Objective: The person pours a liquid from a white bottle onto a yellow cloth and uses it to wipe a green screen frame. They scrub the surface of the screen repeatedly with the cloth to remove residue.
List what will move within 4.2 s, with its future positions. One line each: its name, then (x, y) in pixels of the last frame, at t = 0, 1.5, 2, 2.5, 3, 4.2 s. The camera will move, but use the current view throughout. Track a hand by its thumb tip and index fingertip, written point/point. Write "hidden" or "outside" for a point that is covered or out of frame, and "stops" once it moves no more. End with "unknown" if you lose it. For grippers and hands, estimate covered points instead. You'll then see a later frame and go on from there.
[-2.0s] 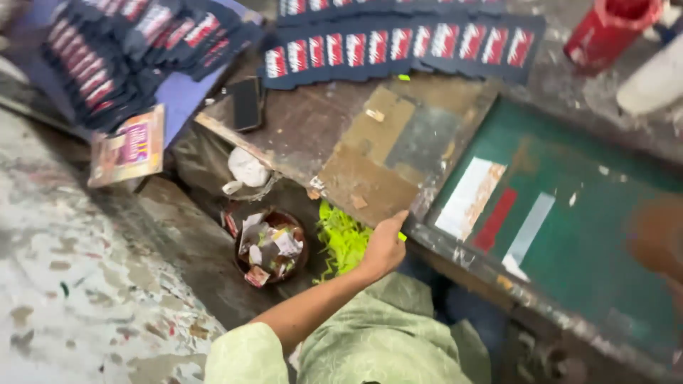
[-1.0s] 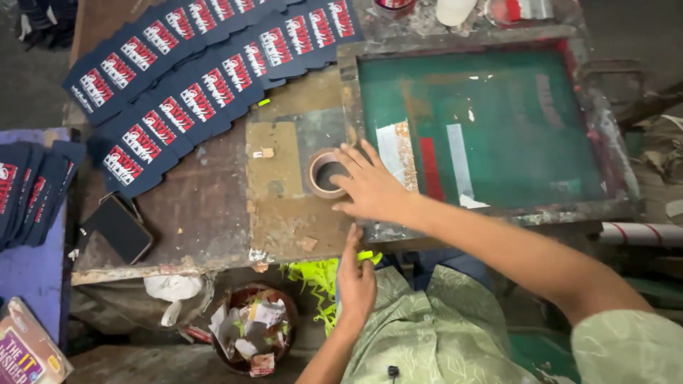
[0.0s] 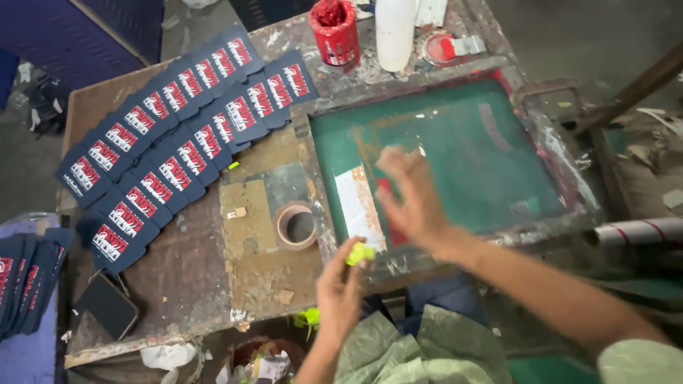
small yellow cloth: (360, 254) (363, 138) (377, 149) (377, 159) (380, 160) (353, 170)
white plastic bottle: (395, 32) (460, 132) (491, 142) (488, 132) (493, 132) (440, 61)
left hand: (363, 262)/(356, 236) (354, 157)/(350, 127) (369, 159)/(367, 143) (372, 168)/(369, 149) (375, 166)/(375, 153) (347, 179)/(343, 167)
right hand: (383, 189)/(385, 157) (444, 150)/(423, 99) (450, 164)/(412, 131) (447, 171)/(402, 136) (451, 172)/(408, 135) (424, 74)/(458, 16)

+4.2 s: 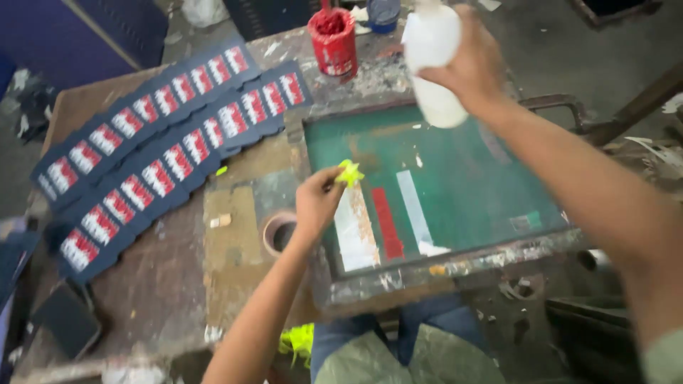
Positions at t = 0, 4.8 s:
white plastic bottle: (435, 62) (348, 68)

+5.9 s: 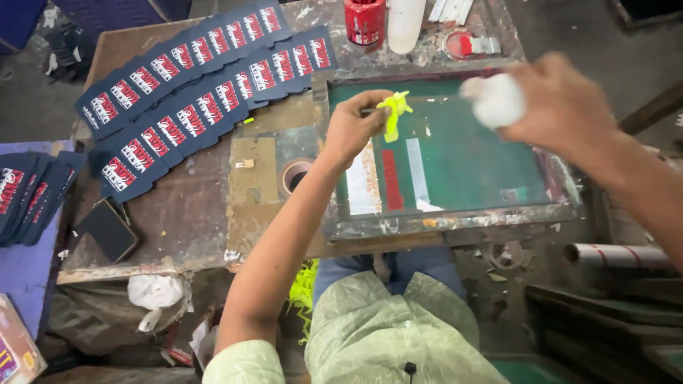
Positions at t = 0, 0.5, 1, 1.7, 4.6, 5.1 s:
small yellow cloth: (395, 109) (391, 120) (393, 126) (392, 135) (403, 161) (400, 143)
clear stained plastic bottle: (504, 101) (492, 92) (494, 85) (493, 84) hidden hidden
left hand: (388, 110)/(392, 99) (383, 122)/(389, 108) (386, 127)/(389, 113) (388, 136)/(388, 121) (409, 179)/(413, 168) (403, 168)/(403, 167)
right hand: (507, 131)/(514, 70) (441, 122)/(424, 86) (440, 133)/(420, 89) (438, 140)/(415, 95) unknown

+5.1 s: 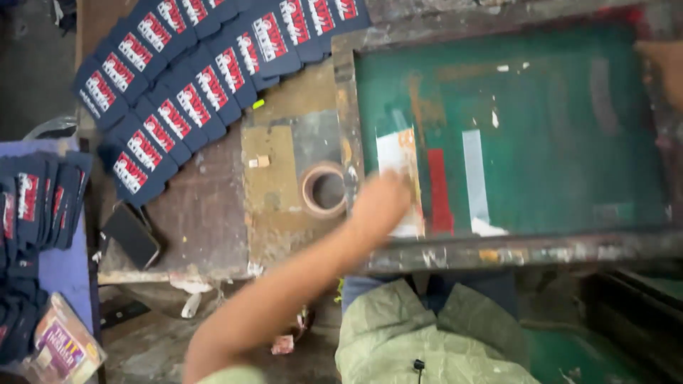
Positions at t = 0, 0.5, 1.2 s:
small yellow cloth: (404, 166) (400, 140) (484, 257)
left hand: (408, 200)/(408, 196) (397, 158)/(395, 152) (459, 263)/(471, 260)

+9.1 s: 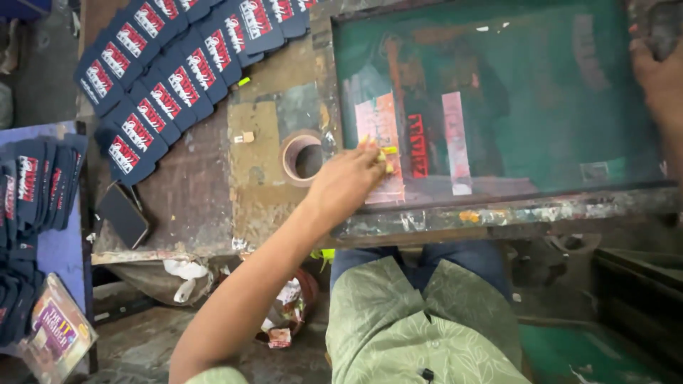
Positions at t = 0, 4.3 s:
small yellow cloth: (385, 157) (354, 49)
green screen printing frame: (496, 107) (481, 110)
left hand: (374, 177)/(382, 164) (394, 87)/(362, 53)
right hand: (644, 53)/(652, 40) (616, 68)/(632, 63)

